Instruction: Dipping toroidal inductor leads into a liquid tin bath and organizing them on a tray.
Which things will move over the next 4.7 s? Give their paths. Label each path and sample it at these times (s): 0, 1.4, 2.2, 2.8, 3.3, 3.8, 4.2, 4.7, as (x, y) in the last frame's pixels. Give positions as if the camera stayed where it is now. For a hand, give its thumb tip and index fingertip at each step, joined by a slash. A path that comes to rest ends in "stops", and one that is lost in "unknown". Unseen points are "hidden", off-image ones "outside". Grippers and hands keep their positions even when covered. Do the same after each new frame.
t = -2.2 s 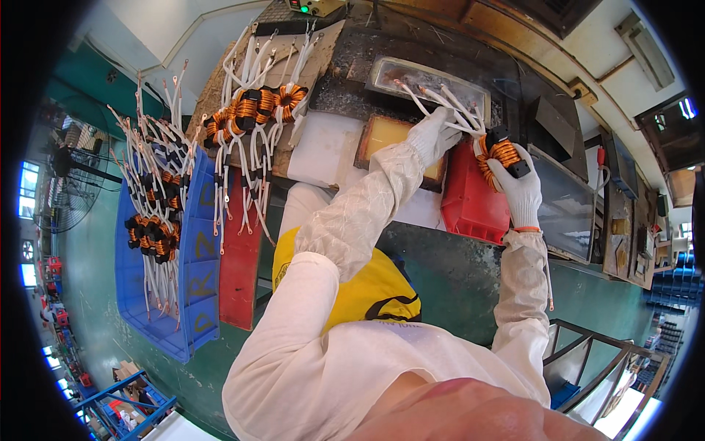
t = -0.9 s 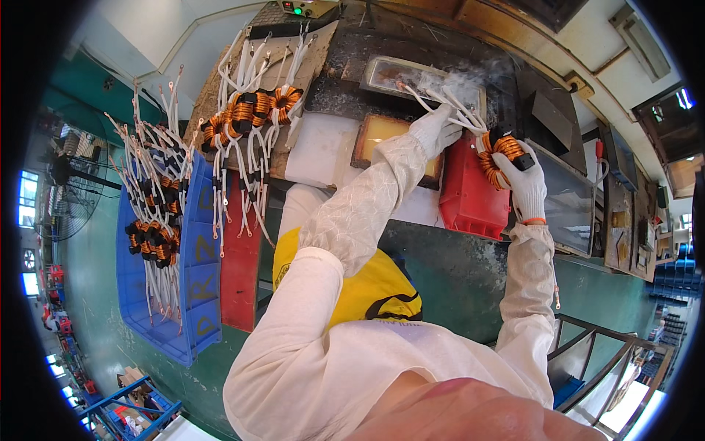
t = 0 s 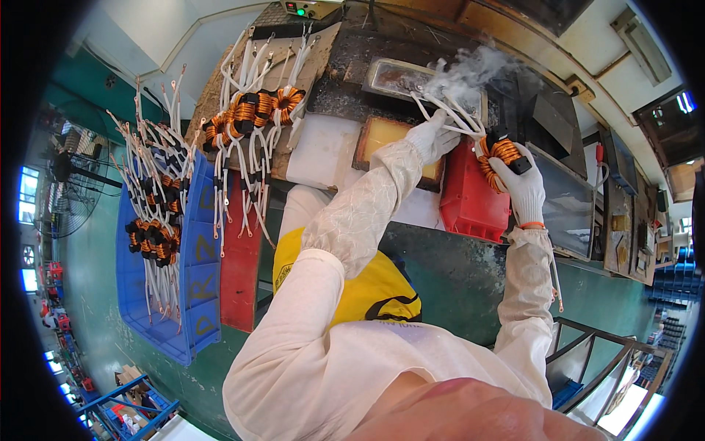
toroidal copper inductor with white leads: (500, 160) (501, 159) (501, 164) (497, 149) stops
left hand: (440, 110)/(454, 118) (433, 111)/(448, 115) (434, 111)/(451, 115) (432, 100)/(444, 101) (442, 93)/(451, 97) (441, 94)/(449, 99) (433, 96)/(443, 102) (435, 102)/(443, 111)

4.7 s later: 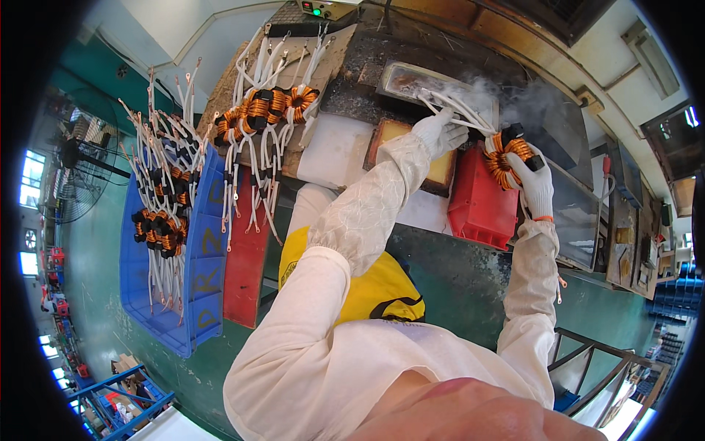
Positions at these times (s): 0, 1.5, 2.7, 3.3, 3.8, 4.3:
toroidal copper inductor with white leads: (508, 155) (516, 204) (516, 209) (468, 161) (310, 108) (280, 76)
left hand: (447, 107)/(455, 116) (475, 143)/(485, 154) (494, 200)/(499, 181) (455, 152)/(464, 148) (316, 97)/(315, 96) (301, 76)/(282, 85)
right hand: (511, 156)/(518, 146) (510, 212)/(531, 206) (502, 218)/(512, 216) (482, 179)/(468, 176) (475, 168)/(475, 161) (476, 171)/(475, 166)

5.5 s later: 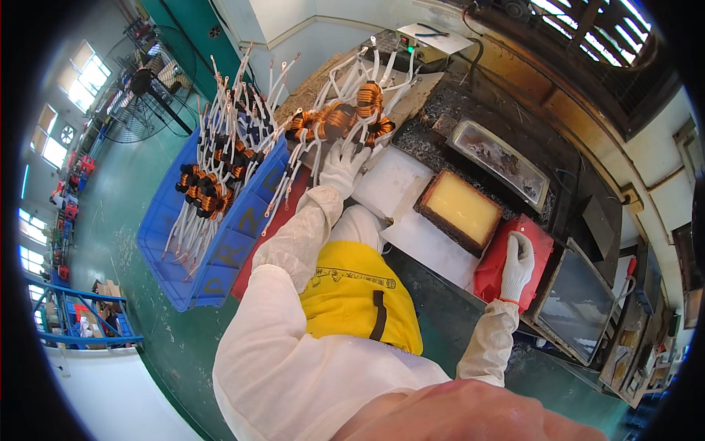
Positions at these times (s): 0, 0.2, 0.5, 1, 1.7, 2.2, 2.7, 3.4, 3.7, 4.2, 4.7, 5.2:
left hand: (357, 175)/(367, 150) (362, 172)/(369, 146) (369, 122)/(361, 99) (339, 81)/(336, 73) (339, 82)/(332, 80) (370, 93)/(360, 76) (331, 169)/(331, 159) (234, 202)/(231, 198) (239, 206)/(238, 203) (234, 229)/(225, 223) stops
right hand: (514, 239)/(513, 234) (514, 239)/(513, 234) (514, 240)/(514, 235) (516, 246)/(516, 241) (519, 246)/(517, 242) (518, 244)/(517, 240) (519, 239)/(518, 234) (526, 233)/(525, 227) stops

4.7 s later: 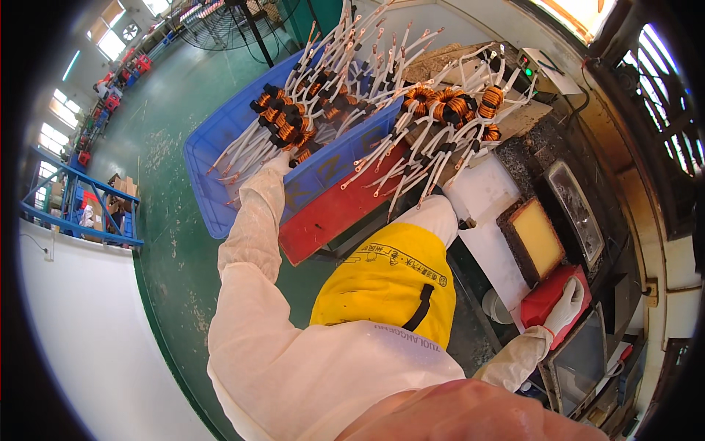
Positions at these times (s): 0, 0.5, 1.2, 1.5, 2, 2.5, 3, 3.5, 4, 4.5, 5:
toroidal copper inductor with white leads: (302, 151) (305, 151) (301, 146) (301, 138) (268, 108) (241, 152) (264, 223) (396, 247) (411, 255) stops
left hand: (302, 171)/(289, 155) (304, 171)/(293, 154) (296, 162)/(286, 150) (284, 150)/(278, 136) (230, 120)/(237, 84) (191, 166)/(196, 125) (218, 219)/(214, 184) (376, 237)/(392, 227) (400, 256)/(419, 244) (354, 202)/(367, 203) (347, 166)/(373, 181)
right hand: (573, 282)/(574, 278) (574, 282)/(574, 278) (572, 281)/(572, 276) (572, 279)/(571, 275) (572, 280)/(572, 276) (571, 281)/(572, 277) (535, 245)/(543, 222) (449, 289)/(451, 277) (396, 269)/(410, 229) (414, 264)/(425, 233) (409, 272)/(421, 240)

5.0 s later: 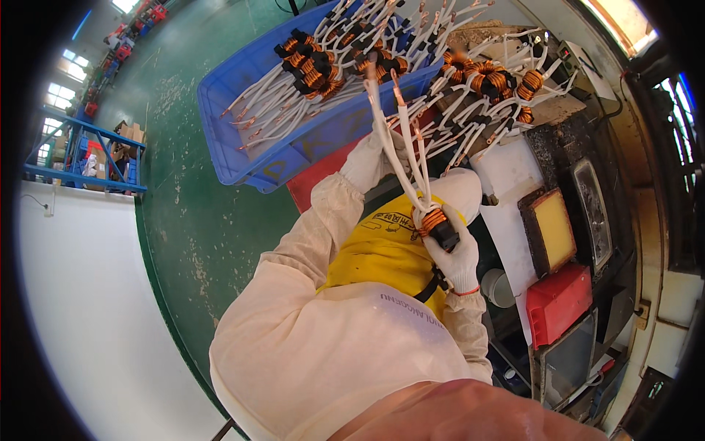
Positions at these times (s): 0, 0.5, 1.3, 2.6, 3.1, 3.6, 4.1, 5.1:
toroidal copper inductor with white leads: (437, 225) (432, 227) (434, 227) (439, 224) (436, 221) (433, 221) (431, 221) (415, 224)
left hand: (380, 121)/(403, 140) (397, 114)/(405, 147) (307, 88)/(335, 88) (365, 186)/(380, 214) (327, 134)/(348, 153) (309, 119)/(297, 106) (425, 188)/(431, 170) (396, 154)/(405, 152)
right hand: (428, 240)/(445, 209) (424, 241)/(441, 209) (425, 241)/(442, 210) (434, 232)/(449, 205) (428, 231)/(446, 205) (423, 232)/(443, 205) (422, 232)/(441, 205) (408, 240)/(427, 209)

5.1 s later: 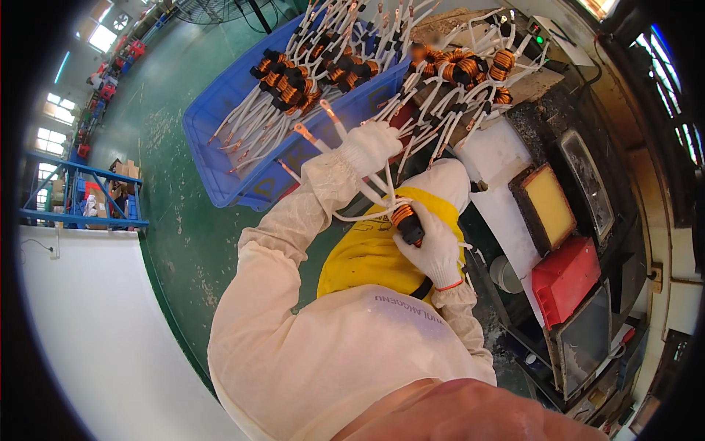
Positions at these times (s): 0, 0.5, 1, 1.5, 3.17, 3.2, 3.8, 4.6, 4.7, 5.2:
toroidal copper inductor with white leads: (405, 220) (424, 212) (425, 214) (423, 212) (588, 293) stops
left hand: (378, 155)/(387, 152) (367, 247)/(386, 246) (363, 148)/(395, 158) (387, 152)/(398, 167) (552, 254)/(556, 259) (552, 255)/(555, 260) (549, 253)/(551, 258) (552, 238)/(557, 252) stops
right hand: (401, 237)/(414, 204) (417, 225)/(434, 196) (419, 227)/(444, 198) (418, 229)/(454, 188) (583, 304)/(611, 272) (583, 304)/(611, 272) (585, 300)/(609, 264) (584, 302)/(612, 271) stops

